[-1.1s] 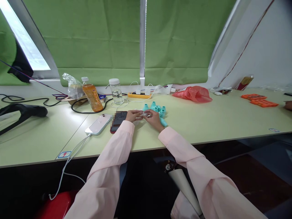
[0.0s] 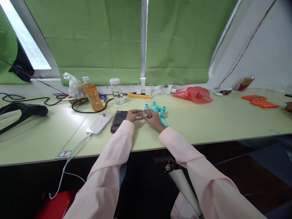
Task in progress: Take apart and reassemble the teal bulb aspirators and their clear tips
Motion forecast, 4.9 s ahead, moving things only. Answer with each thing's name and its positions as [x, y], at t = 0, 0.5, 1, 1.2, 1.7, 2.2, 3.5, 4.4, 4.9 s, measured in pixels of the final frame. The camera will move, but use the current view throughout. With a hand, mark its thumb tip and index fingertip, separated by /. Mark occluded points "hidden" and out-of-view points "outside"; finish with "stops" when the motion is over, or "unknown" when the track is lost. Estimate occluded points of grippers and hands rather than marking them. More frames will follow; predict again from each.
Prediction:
teal aspirator bulb: hidden hidden hidden hidden hidden [156, 115] [149, 114] [150, 117] [151, 117]
clear plastic connector: [145, 114] [144, 115] [144, 116] [144, 116] [144, 115] [142, 114] [142, 114] [148, 143] hidden
left hand: [144, 113]/[143, 112] [144, 113]/[143, 113] [145, 113]/[145, 111] [145, 113]/[145, 110] [145, 112]/[145, 110] [142, 110]/[142, 110] [144, 112]/[143, 109] [146, 115]/[147, 116] [154, 159]/[156, 158]
right hand: [143, 116]/[143, 111] [143, 117]/[143, 113] [143, 116]/[143, 113] [142, 117]/[143, 113] [143, 116]/[143, 111] [159, 111]/[160, 110] [146, 117]/[149, 111] [147, 117]/[146, 114] [147, 116]/[147, 115]

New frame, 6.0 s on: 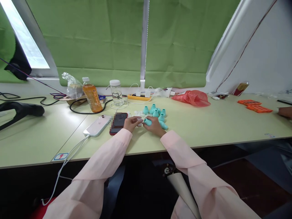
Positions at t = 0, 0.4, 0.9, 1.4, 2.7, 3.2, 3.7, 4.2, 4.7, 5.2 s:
teal aspirator bulb: [148, 122] [147, 124] [148, 125] [147, 127] [151, 122] [144, 128] [150, 126] [150, 128] [150, 130] [151, 130]
clear plastic connector: [140, 121] [140, 123] [141, 124] [141, 127] [152, 115] [142, 125] [145, 125] [144, 129] [144, 131] [145, 133]
translucent pointed tip: hidden hidden hidden hidden hidden hidden [141, 113] [140, 124] [140, 125] [142, 129]
left hand: [143, 121]/[142, 119] [142, 121]/[141, 119] [144, 127]/[143, 125] [144, 129]/[144, 125] [135, 116]/[137, 116] [135, 119]/[136, 117] [140, 117]/[143, 114] [138, 126]/[142, 128] [140, 128]/[142, 129] [142, 133]/[144, 136]
right hand: [144, 124]/[143, 123] [143, 125]/[144, 124] [146, 126]/[145, 125] [145, 129]/[144, 129] [150, 114]/[147, 117] [140, 125]/[141, 131] [144, 128]/[142, 126] [145, 131]/[141, 126] [144, 132]/[141, 130] [146, 135]/[144, 137]

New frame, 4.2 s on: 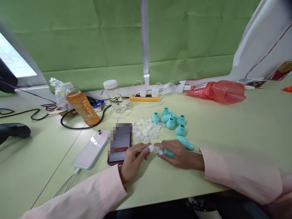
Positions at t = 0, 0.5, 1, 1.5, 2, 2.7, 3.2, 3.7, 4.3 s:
teal aspirator bulb: [168, 153] [168, 155] [171, 157] [184, 126] [191, 112] stops
clear plastic connector: [158, 150] [159, 153] [162, 160] [178, 121] [196, 105] stops
translucent pointed tip: [152, 148] [153, 152] [156, 160] [174, 117] [197, 100] stops
clear plastic connector: hidden hidden hidden hidden hidden [153, 151] [157, 154] stops
left hand: [150, 149]/[154, 149] [153, 153]/[156, 152] [156, 162]/[160, 166] [149, 157]/[158, 150] [156, 164]/[159, 150] [151, 155]/[157, 149] [153, 157]/[158, 150] [155, 159]/[155, 154] [154, 158]/[158, 154]
right hand: [160, 154]/[153, 147] [159, 157]/[154, 152] [164, 166]/[160, 166] [177, 125]/[174, 124] [190, 107]/[193, 105] [163, 146]/[162, 143] [162, 149]/[158, 150] [161, 155]/[157, 155] [163, 155]/[156, 154]

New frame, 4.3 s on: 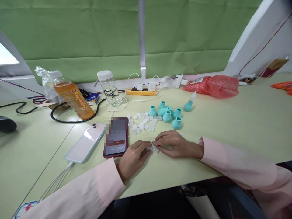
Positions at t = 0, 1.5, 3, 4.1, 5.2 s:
teal aspirator bulb: hidden [177, 135] [165, 141] [163, 145] [165, 144]
left hand: [150, 151]/[153, 147] [150, 152]/[155, 146] [151, 150]/[151, 141] [153, 154]/[156, 147] [150, 153]/[153, 150]
right hand: [159, 148]/[152, 147] [168, 135]/[168, 134] [160, 151]/[157, 141] [158, 157]/[153, 141] [159, 153]/[156, 144]

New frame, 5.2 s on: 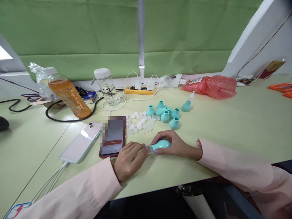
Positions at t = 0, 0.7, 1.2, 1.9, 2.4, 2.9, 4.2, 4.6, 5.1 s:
teal aspirator bulb: [162, 145] [165, 143] [166, 137] [167, 145] [167, 146] [167, 143] [130, 110] stops
clear plastic connector: [149, 150] [155, 141] [156, 135] [154, 147] [155, 149] [155, 144] [129, 103] stops
translucent pointed tip: hidden [140, 124] [144, 136] [146, 148] [148, 151] [146, 144] [128, 98] stops
clear plastic connector: hidden hidden hidden hidden hidden hidden hidden [148, 131] [151, 138]
left hand: [146, 154]/[150, 150] [141, 129]/[139, 125] [147, 137]/[144, 134] [150, 152]/[150, 150] [150, 156]/[154, 150] [150, 146]/[153, 138] [143, 131]/[144, 128] [144, 132]/[143, 133] [144, 134]/[143, 137]
right hand: [155, 153]/[153, 145] [157, 146]/[156, 138] [157, 139]/[156, 133] [157, 153]/[151, 144] [158, 155]/[152, 147] [160, 151]/[154, 139] [153, 145]/[145, 132] [153, 137]/[147, 135] [153, 141]/[152, 138]

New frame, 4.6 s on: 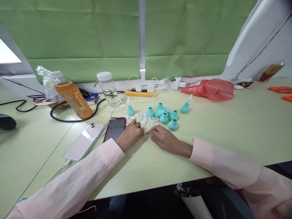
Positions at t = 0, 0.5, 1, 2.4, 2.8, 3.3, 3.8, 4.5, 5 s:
teal aspirator bulb: [173, 125] [173, 125] [173, 125] [173, 125] [173, 125] [173, 125] [169, 130] [163, 136] [163, 144]
clear plastic connector: [148, 131] [150, 138] [150, 139] [151, 142] [151, 142] [151, 142] [150, 142] stops
left hand: [143, 133]/[142, 134] [144, 134]/[143, 138] [145, 134]/[144, 135] [147, 147]/[147, 146] [147, 147]/[151, 142] [146, 152]/[151, 151] [148, 146]/[152, 140] [148, 145]/[149, 136] [150, 144]/[149, 139]
right hand: [153, 138]/[147, 136] [152, 141]/[151, 138] [152, 141]/[150, 138] [151, 148]/[149, 138] [151, 149]/[148, 138] [152, 146]/[149, 139] [160, 133]/[160, 129] [164, 141]/[165, 134] [161, 149]/[158, 142]

